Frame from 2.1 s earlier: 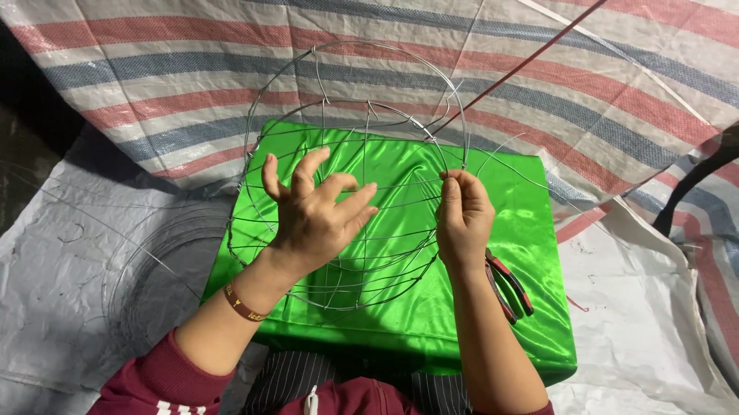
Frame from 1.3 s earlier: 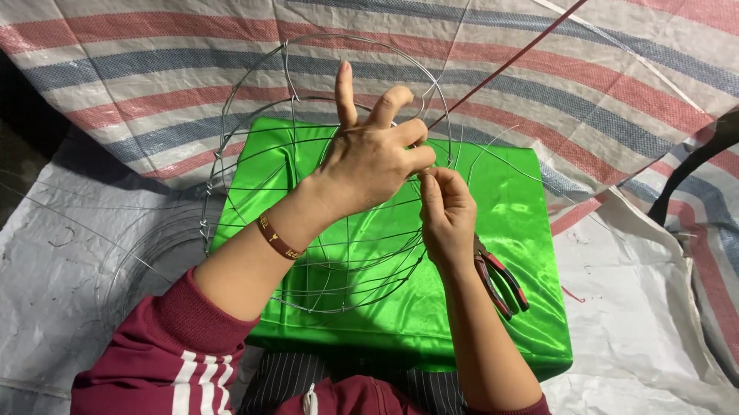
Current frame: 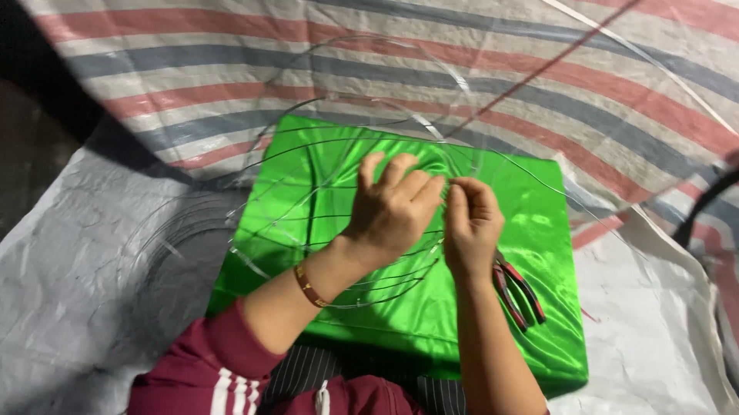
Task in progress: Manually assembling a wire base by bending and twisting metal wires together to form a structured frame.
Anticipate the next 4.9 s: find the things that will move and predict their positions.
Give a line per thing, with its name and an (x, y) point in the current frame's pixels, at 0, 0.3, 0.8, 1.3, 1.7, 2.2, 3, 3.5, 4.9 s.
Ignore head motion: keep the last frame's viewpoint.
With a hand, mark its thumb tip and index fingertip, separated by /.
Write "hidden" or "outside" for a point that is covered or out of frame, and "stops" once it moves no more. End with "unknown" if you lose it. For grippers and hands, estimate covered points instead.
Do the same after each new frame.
round metal wire frame: (352, 175) (380, 168) (381, 177) (369, 174) (376, 170) (378, 172) (382, 175) (387, 177) (380, 175)
left hand: (444, 186)/(444, 179) (243, 156)/(245, 147) (293, 178)/(299, 172) (288, 173)/(306, 160) (299, 185)/(319, 169) (305, 184)/(318, 161) (312, 182)/(318, 176) (312, 180)/(321, 177) (285, 169)/(296, 154)
right hand: (456, 189)/(451, 182) (494, 190)/(492, 184) (479, 178)/(477, 174) (339, 165)/(333, 160) (331, 168)/(320, 170) (333, 174)/(324, 178) (334, 176)/(327, 184) (332, 179)/(327, 186) (440, 195)/(437, 192)

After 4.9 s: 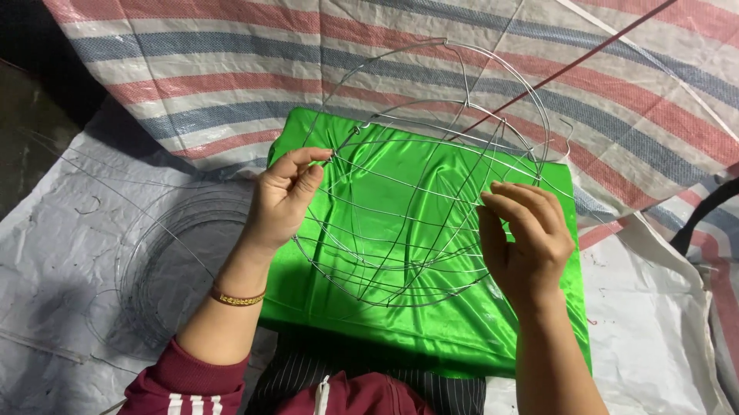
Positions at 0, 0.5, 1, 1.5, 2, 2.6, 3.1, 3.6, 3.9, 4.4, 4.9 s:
round metal wire frame: (421, 179) (418, 176) (421, 177) (427, 175) (427, 176) (430, 180) (414, 174) (413, 172) (407, 169) (409, 166) (384, 169)
left hand: (320, 169)/(331, 153) (326, 171)/(336, 161) (330, 181)/(335, 181) (340, 182)/(336, 188) (340, 183)/(338, 190) (343, 183)/(350, 175) (302, 163)/(307, 158) (296, 158)/(301, 155) (286, 156)/(291, 153) (286, 159)/(288, 155) (508, 160)/(493, 107)
right hand: (484, 201)/(482, 198) (370, 150)/(366, 144) (340, 194)/(365, 156) (342, 199)/(360, 170) (344, 199)/(352, 174) (347, 193)/(352, 173) (582, 210)/(584, 200) (531, 188)/(517, 188) (512, 195)/(514, 194) (514, 195)/(513, 206) (485, 188)/(489, 193)

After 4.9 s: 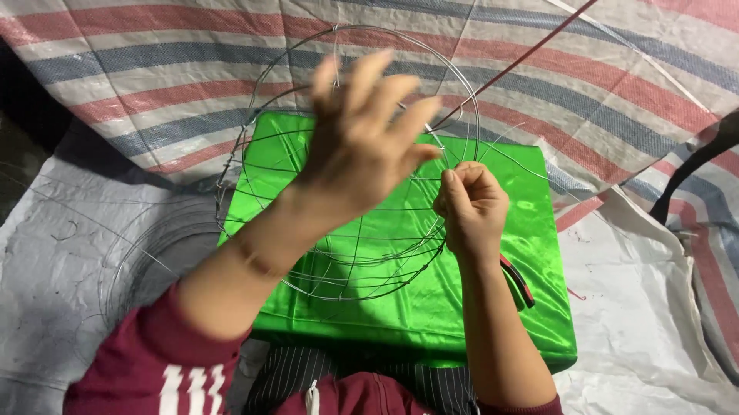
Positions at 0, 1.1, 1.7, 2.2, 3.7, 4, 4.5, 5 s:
round metal wire frame: (349, 167) (344, 165) (356, 166) (382, 164) (374, 165) stops
left hand: (452, 144)/(435, 94) (460, 151)/(400, 134) (392, 125)/(380, 102) (283, 183)/(250, 128) (191, 120)/(279, 141) (196, 113)/(257, 117) (182, 111)/(244, 123) (257, 145)/(260, 128)
right hand: (448, 176)/(453, 181) (430, 197)/(440, 200) (455, 191)/(454, 193) (495, 185)/(489, 190) (496, 192)/(492, 200) (493, 193)/(488, 201) (493, 192)/(487, 202) (487, 184)/(505, 174)

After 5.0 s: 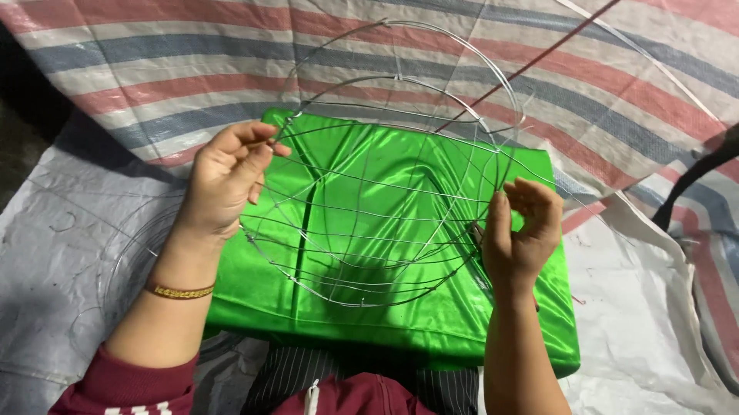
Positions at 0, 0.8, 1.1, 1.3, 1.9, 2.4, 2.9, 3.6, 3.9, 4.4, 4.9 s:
round metal wire frame: (383, 168) (380, 185) (378, 180) (379, 180) (379, 176) (374, 185) (378, 185) (382, 188) (384, 190) (378, 184) (402, 189)
left hand: (269, 148)/(272, 130) (274, 165)/(276, 152) (266, 152)/(271, 144) (273, 155)/(279, 153) (284, 177)/(295, 168) (311, 191)/(321, 192) (313, 200)/(318, 201) (320, 200)/(316, 208) (322, 187)/(320, 204) (291, 181)/(292, 193) (311, 199)/(315, 202)
right hand: (501, 192)/(520, 182) (460, 190)/(470, 195) (446, 207)/(473, 172) (447, 203)/(476, 176) (441, 218)/(479, 180) (335, 177)/(335, 177) (341, 178)/(346, 179) (347, 180)/(350, 181) (345, 180)/(347, 183) (380, 192)/(369, 194) (341, 182)/(338, 177)

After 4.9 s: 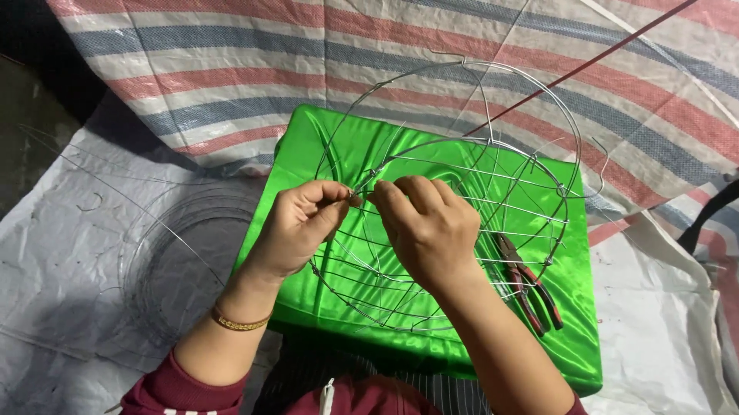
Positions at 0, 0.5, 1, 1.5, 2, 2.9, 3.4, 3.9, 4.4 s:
round metal wire frame: (445, 198) (444, 200) (432, 194) (429, 193) (420, 189) (411, 187) (409, 188) (395, 181) (390, 180)
left hand: (348, 202)/(352, 206) (355, 196)/(355, 201) (326, 182)/(332, 192) (330, 185)/(327, 201) (313, 172)/(309, 185) (294, 168)/(297, 191) (297, 171)/(302, 195) (494, 189)/(482, 148) (519, 157)/(476, 160)
right hand: (382, 187)/(381, 182) (386, 187)/(387, 193) (440, 202)/(431, 198) (416, 213)/(421, 204) (481, 223)/(482, 221) (501, 216)/(499, 217) (494, 223)/(499, 235) (489, 213)/(492, 219) (473, 219)/(480, 229)

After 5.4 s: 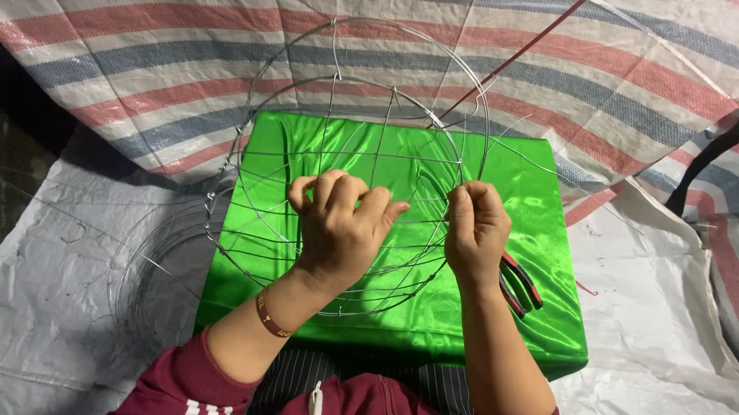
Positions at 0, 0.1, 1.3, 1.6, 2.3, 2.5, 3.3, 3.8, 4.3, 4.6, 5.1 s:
round metal wire frame: (346, 173) (348, 172) (340, 172) (337, 175) (339, 175) (342, 173) (342, 174) (358, 172) (362, 174) (355, 172) (353, 178)
left hand: (408, 198)/(381, 200) (410, 201)/(377, 206) (427, 183)/(416, 178) (436, 174)/(425, 181) (408, 187)/(415, 180) (363, 170)/(358, 152) (387, 185)/(382, 170) (315, 176)/(310, 171) (299, 191)/(294, 175) (299, 188)/(290, 171) (406, 123)/(389, 120)
right hand: (462, 188)/(449, 197) (460, 189)/(448, 197) (449, 197)/(438, 202) (439, 197)/(431, 204) (446, 199)/(446, 176) (449, 198)/(450, 177) (453, 199)/(455, 177) (463, 196)/(466, 173) (471, 191)/(473, 172) (465, 192)/(469, 173) (446, 206)/(452, 179)

